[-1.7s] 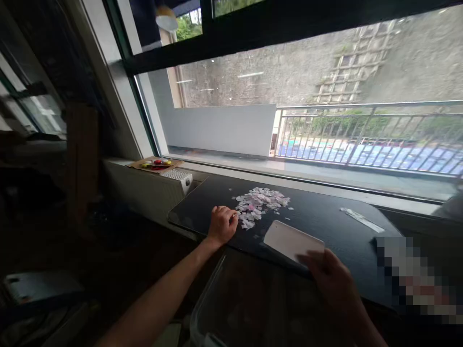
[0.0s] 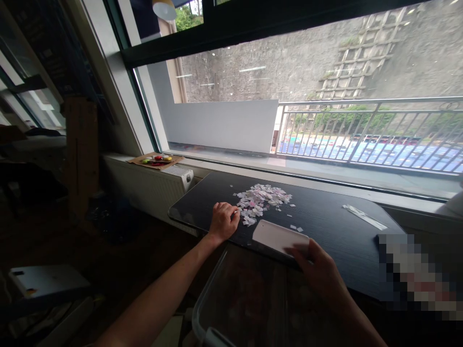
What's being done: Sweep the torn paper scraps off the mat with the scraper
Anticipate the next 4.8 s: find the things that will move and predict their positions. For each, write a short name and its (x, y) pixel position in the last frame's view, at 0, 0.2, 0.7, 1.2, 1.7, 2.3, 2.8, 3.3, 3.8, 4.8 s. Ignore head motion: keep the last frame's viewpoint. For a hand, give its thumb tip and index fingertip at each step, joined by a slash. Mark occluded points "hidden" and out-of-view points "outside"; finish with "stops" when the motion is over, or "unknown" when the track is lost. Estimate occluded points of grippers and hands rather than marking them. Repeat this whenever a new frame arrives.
white plastic scraper: (281, 238) (276, 232) (269, 238) (282, 247) (315, 230) (340, 266) (350, 277) (288, 248) (284, 244) (282, 238)
right hand: (291, 247)/(293, 248) (287, 241)/(289, 241) (279, 247)/(281, 245) (295, 257)/(296, 254) (326, 234)/(325, 234) (356, 277)/(353, 277) (367, 288)/(362, 289) (300, 257)/(295, 256) (292, 258)/(292, 255) (291, 247)/(289, 242)

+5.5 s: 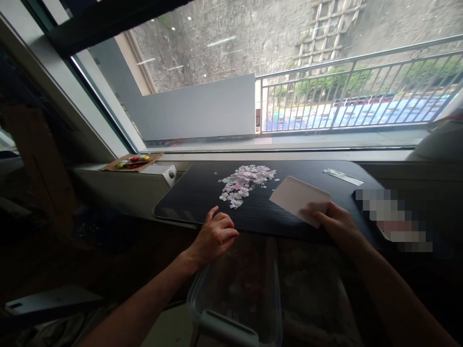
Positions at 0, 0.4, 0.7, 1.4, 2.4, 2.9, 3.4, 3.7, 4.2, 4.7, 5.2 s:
white plastic scraper: (299, 200) (299, 198) (299, 198) (270, 194) (291, 201) (280, 206) (312, 196) (307, 201) (310, 206) (311, 204) (307, 203)
left hand: (234, 235)/(238, 238) (229, 234)/(236, 235) (221, 200)/(226, 196) (216, 197)/(217, 193) (215, 199)/(217, 196) stops
right hand: (305, 208)/(304, 203) (305, 208)/(305, 203) (306, 207)/(305, 201) (280, 197)/(276, 197) (303, 206)/(302, 206) (295, 211)/(290, 209) (319, 203)/(316, 201) (315, 204)/(314, 205) (317, 208)/(316, 209) (321, 211)/(319, 211) (321, 208)/(318, 209)

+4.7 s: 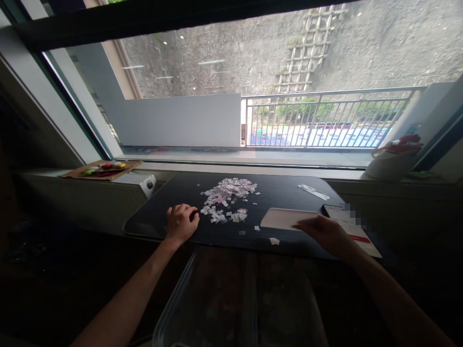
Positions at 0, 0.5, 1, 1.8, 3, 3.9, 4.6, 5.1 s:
white plastic scraper: (288, 219) (284, 218) (293, 220) (303, 235) (301, 241) (269, 230) (257, 234) (260, 219)
right hand: (296, 226)/(295, 226) (295, 223)/(293, 224) (302, 225)/(303, 227) (313, 244)/(313, 243) (313, 249)/(311, 247) (276, 241)/(273, 236) (266, 247)/(262, 242) (270, 223)/(267, 220)

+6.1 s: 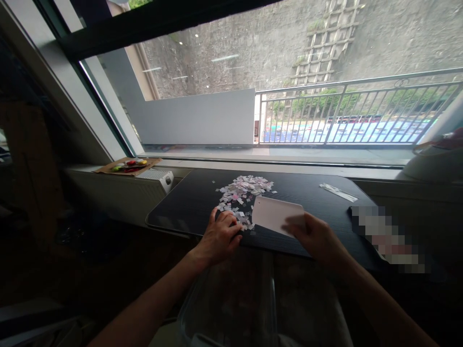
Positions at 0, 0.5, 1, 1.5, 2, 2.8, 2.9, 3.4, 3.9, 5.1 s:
white plastic scraper: (278, 216) (284, 216) (274, 218) (294, 217) (296, 211) (308, 219) (308, 223) (302, 219) (311, 228) (304, 212)
left hand: (239, 235)/(243, 230) (247, 239)/(252, 230) (248, 242)/(253, 230) (251, 243)/(252, 231) (236, 219)/(239, 213) (226, 216)/(228, 210) stops
right hand: (288, 225)/(286, 222) (290, 226)/(290, 224) (285, 226)/(284, 225) (300, 226)/(300, 224) (304, 222)/(302, 219) (319, 229)/(318, 226) (322, 232)/(319, 230) (312, 228)/(310, 225) (321, 235)/(321, 233) (314, 221)/(317, 219)

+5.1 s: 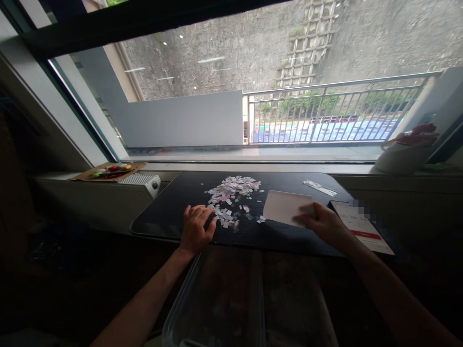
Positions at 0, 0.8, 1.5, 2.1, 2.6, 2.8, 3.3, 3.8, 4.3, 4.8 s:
white plastic scraper: (288, 208) (301, 216) (306, 218) (309, 230) (304, 230) (311, 230) (289, 217) (301, 218) (306, 228) (297, 224)
left hand: (214, 218)/(217, 212) (264, 238)/(271, 228) (217, 208)/(220, 200) (207, 208)/(205, 198) stops
right hand: (297, 217)/(300, 214) (312, 223)/(314, 222) (318, 226)/(319, 223) (321, 235)/(319, 230) (317, 235)/(315, 230) (324, 238)/(323, 233) (293, 226)/(297, 221) (308, 222)/(310, 219) (318, 234)/(316, 229) (307, 231)/(307, 226)

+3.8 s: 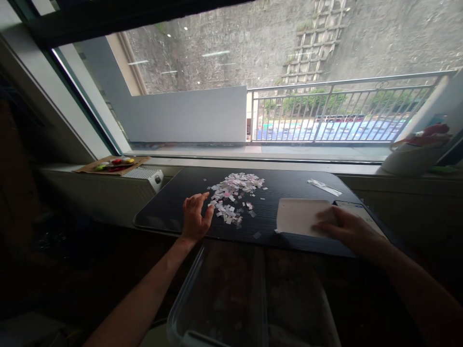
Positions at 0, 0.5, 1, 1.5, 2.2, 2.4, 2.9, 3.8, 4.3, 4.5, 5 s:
white plastic scraper: (304, 217) (308, 227) (300, 223) (286, 229) (265, 225) (263, 220) (260, 223) (259, 227) (258, 230) (271, 216) (264, 217)
right hand: (311, 222)/(313, 218) (321, 233)/(319, 228) (311, 230)/(310, 225) (294, 234)/(296, 231) (274, 230)/(274, 226) (276, 228)/(276, 225) (271, 228)/(269, 228) (269, 234)/(270, 231) (268, 238)/(269, 233) (278, 225)/(280, 222) (275, 225)/(274, 222)

